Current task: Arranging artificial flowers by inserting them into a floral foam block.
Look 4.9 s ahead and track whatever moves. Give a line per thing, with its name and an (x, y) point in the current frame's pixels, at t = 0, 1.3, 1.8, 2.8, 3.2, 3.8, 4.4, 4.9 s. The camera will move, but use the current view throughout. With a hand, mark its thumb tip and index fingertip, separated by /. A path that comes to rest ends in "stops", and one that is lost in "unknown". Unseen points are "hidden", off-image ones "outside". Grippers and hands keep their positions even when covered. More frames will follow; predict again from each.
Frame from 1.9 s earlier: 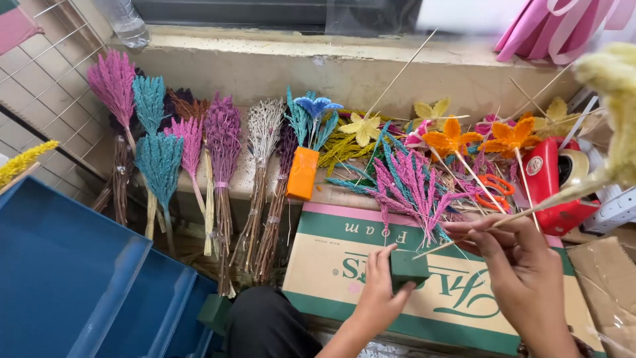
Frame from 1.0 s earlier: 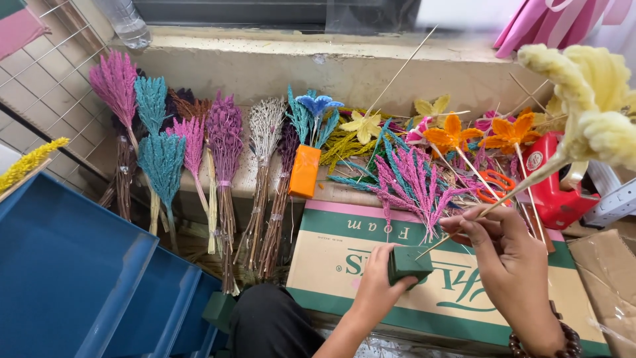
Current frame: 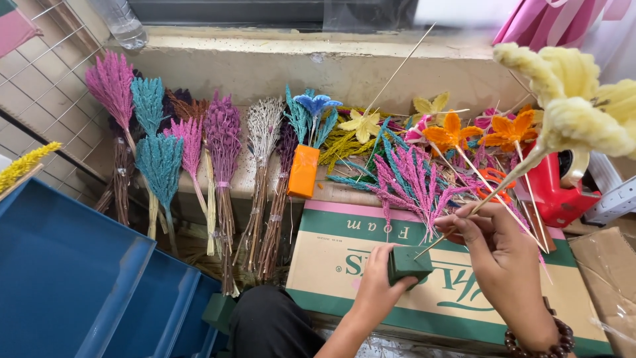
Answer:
green floral foam block: (409, 264) (398, 265) (415, 294) (422, 297) (422, 293) (408, 289) (409, 298) (389, 261)
large pale yellow flower: (571, 104) (446, 180) (509, 149) (526, 175) (491, 195) (440, 218) (443, 231) (386, 171)
left hand: (414, 276)/(400, 247) (409, 275)/(395, 247) (425, 317)/(420, 262) (442, 318)/(429, 279) (440, 316)/(431, 280) (423, 299)/(421, 267) (422, 310)/(424, 267) (392, 245)/(388, 227)
right hand: (461, 221)/(458, 219) (407, 246)/(402, 250) (456, 213)/(453, 216) (483, 219)/(469, 221) (454, 237)/(443, 237) (418, 255)/(409, 266) (424, 264)/(407, 275) (442, 271)/(431, 249)

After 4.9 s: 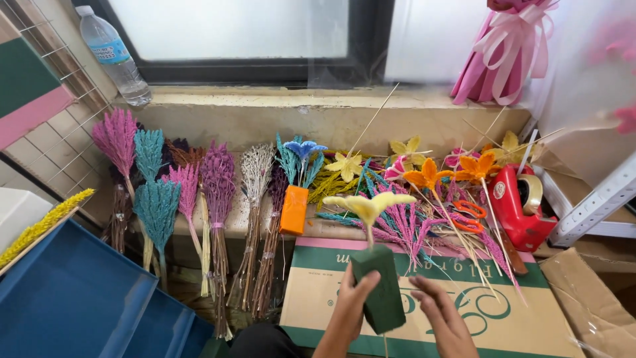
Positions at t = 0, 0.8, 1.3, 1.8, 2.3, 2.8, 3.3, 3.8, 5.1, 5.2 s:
green floral foam block: (378, 289) (376, 288) (372, 287) (376, 295) (371, 301) (364, 294) (364, 291) (377, 287) (344, 281) (345, 282)
large pale yellow flower: (369, 207) (366, 216) (335, 212) (340, 223) (328, 227) (316, 226) (335, 214) (397, 251) (330, 236) (332, 236)
left hand: (379, 274)/(375, 258) (379, 282)/(375, 267) (355, 267)/(368, 254) (367, 283)/(369, 263) (343, 278)/(373, 271) (338, 276)/(368, 267) (364, 275)/(355, 259) (384, 294)/(371, 267) (347, 283)/(331, 264) (348, 283)/(333, 264)
right hand: (425, 296)/(415, 277) (385, 318)/(380, 319) (395, 326)/(393, 337) (395, 327)/(389, 318) (391, 340)/(379, 334) (390, 330)/(393, 340) (485, 266)/(484, 253) (421, 251)/(418, 255) (374, 268)/(378, 269) (371, 266)/(372, 269)

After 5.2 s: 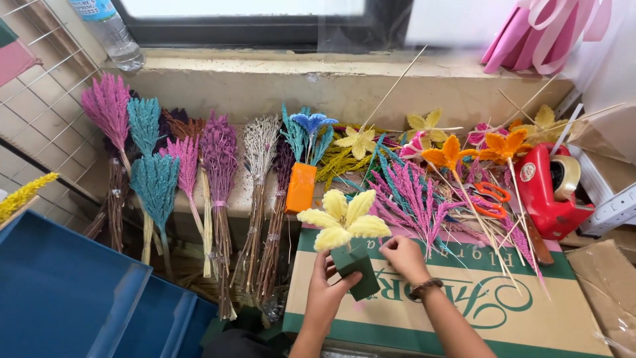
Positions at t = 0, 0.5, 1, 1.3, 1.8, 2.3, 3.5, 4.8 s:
green floral foam block: (356, 270) (381, 276) (396, 285) (391, 285) (388, 284) (375, 301) (364, 293) (374, 293)
large pale yellow flower: (343, 220) (380, 225) (418, 249) (403, 240) (403, 243) (384, 214) (376, 261) (396, 263)
pink dried grass sprig: (382, 204) (450, 186) (476, 187) (474, 191) (511, 215) (489, 225) (512, 214) (456, 201)
left hand: (359, 272)/(344, 250) (385, 280)/(370, 256) (399, 295)/(390, 262) (393, 289)/(382, 259) (391, 290)/(378, 252) (363, 271)/(382, 250) (384, 298)/(382, 267) (392, 301)/(391, 278)
right hand: (383, 250)/(384, 252) (443, 238)/(443, 230) (448, 253)/(446, 241) (434, 250)/(435, 240) (437, 251)/(441, 242) (437, 278)/(436, 275) (455, 269)/(455, 262) (420, 272)/(420, 261)

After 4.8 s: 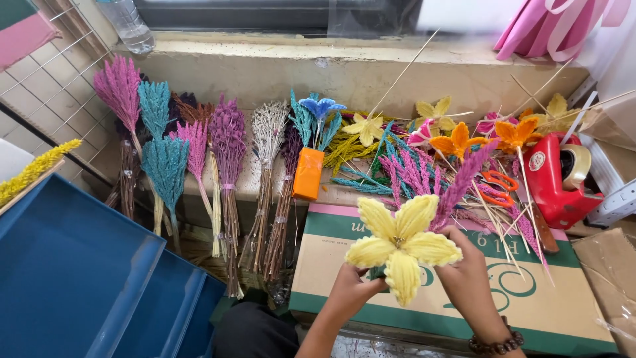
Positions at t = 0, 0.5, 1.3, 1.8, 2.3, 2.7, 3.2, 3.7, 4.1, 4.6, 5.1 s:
green floral foam block: (378, 272) (378, 274) (385, 282) (379, 294) (379, 289) (371, 267) (364, 262) (372, 265) (391, 275) (384, 257) (384, 256)
large pale yellow flower: (399, 244) (398, 242) (362, 235) (371, 241) (389, 237) (356, 206) (356, 214) (376, 236) (381, 233) (401, 217) (402, 217)
pink dried grass sprig: (461, 184) (455, 188) (394, 191) (408, 193) (432, 196) (390, 175) (382, 159) (359, 172) (332, 186) (359, 189) (359, 188)
pink dried grass sprig: hidden hidden hidden hidden hidden (437, 195) (435, 185) (471, 169) (483, 176) (458, 227) (457, 216)
left hand: (395, 280)/(395, 258) (396, 280)/(395, 259) (372, 264)/(366, 246) (369, 263)/(366, 252) (378, 262)/(377, 251) (372, 257)/(356, 235) (369, 253)/(351, 232) (399, 267)/(362, 241) (410, 272)/(396, 248) (406, 265)/(374, 232) (406, 265)/(372, 232)
right hand: (424, 253)/(423, 242) (419, 255)/(417, 253) (388, 280)/(392, 251) (384, 289)/(388, 257) (391, 285)/(396, 257) (395, 254)/(393, 231) (440, 215)/(439, 220) (448, 232)/(447, 228) (445, 251)/(444, 246) (405, 262)/(410, 261) (402, 261)/(408, 257)

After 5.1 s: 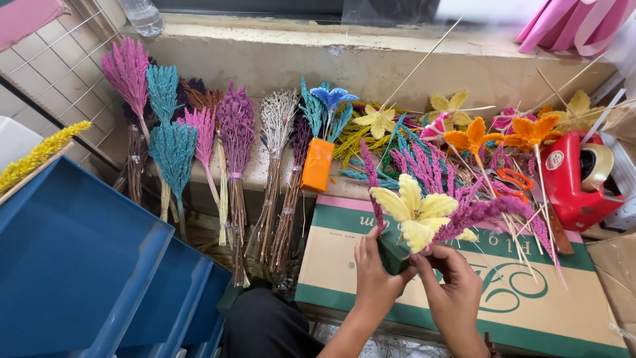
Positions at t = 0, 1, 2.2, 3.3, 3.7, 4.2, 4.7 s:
green floral foam block: (396, 253) (405, 276) (413, 280) (366, 230) (377, 250) (375, 266) (375, 260)
large pale yellow flower: (415, 213) (416, 214) (412, 232) (306, 194) (326, 195) (366, 186) (387, 185)
pink dried grass sprig: (372, 182) (388, 153) (441, 188) (350, 157) (356, 180) (390, 168) (403, 185)
pink dried grass sprig: (477, 215) (359, 193) (343, 209) (305, 148) (330, 142) (396, 161) (421, 162)
left hand: (418, 262)/(383, 227) (422, 281)/(398, 235) (393, 248)/(397, 248) (375, 240)/(336, 226) (382, 254)/(347, 215) (372, 254)/(370, 216) (373, 244)/(369, 229)
right hand: (415, 258)/(421, 254) (399, 298)/(407, 257) (395, 290)/(428, 272) (391, 259)/(400, 234) (444, 223)/(451, 223) (466, 217)/(458, 227) (458, 222)/(451, 221)

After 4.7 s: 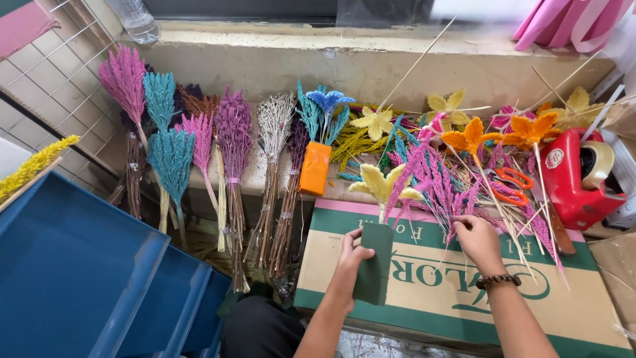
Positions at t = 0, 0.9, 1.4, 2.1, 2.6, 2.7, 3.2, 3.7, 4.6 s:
green floral foam block: (373, 264) (400, 266) (400, 270) (401, 273) (402, 272) (399, 271) (401, 276) stops
large pale yellow flower: (384, 187) (414, 189) (428, 195) (430, 197) (418, 190) (423, 192) (430, 198) (427, 196) (424, 195)
pink dried grass sprig: (399, 187) (395, 202) (408, 198) (409, 197) (387, 200) (400, 208) (408, 208) (396, 202) (393, 199)
pink dried grass sprig: (415, 164) (472, 176) (498, 185) (506, 187) (484, 177) (506, 193) (515, 192) (505, 186) (499, 186)
pink dried grass sprig: (463, 199) (556, 196) (471, 167) (471, 175) (434, 180) (445, 188) (459, 186) (450, 187) (444, 184)
left hand: (369, 248)/(366, 231) (400, 265)/(394, 236) (400, 269)/(396, 235) stops
right hand: (457, 222)/(450, 221) (461, 233)/(470, 227) (422, 242)/(425, 241) (420, 247)/(423, 247) (421, 249)/(422, 252) (420, 249)/(421, 254) (416, 251)/(424, 261) (417, 251)/(422, 257) (447, 245)/(447, 240)

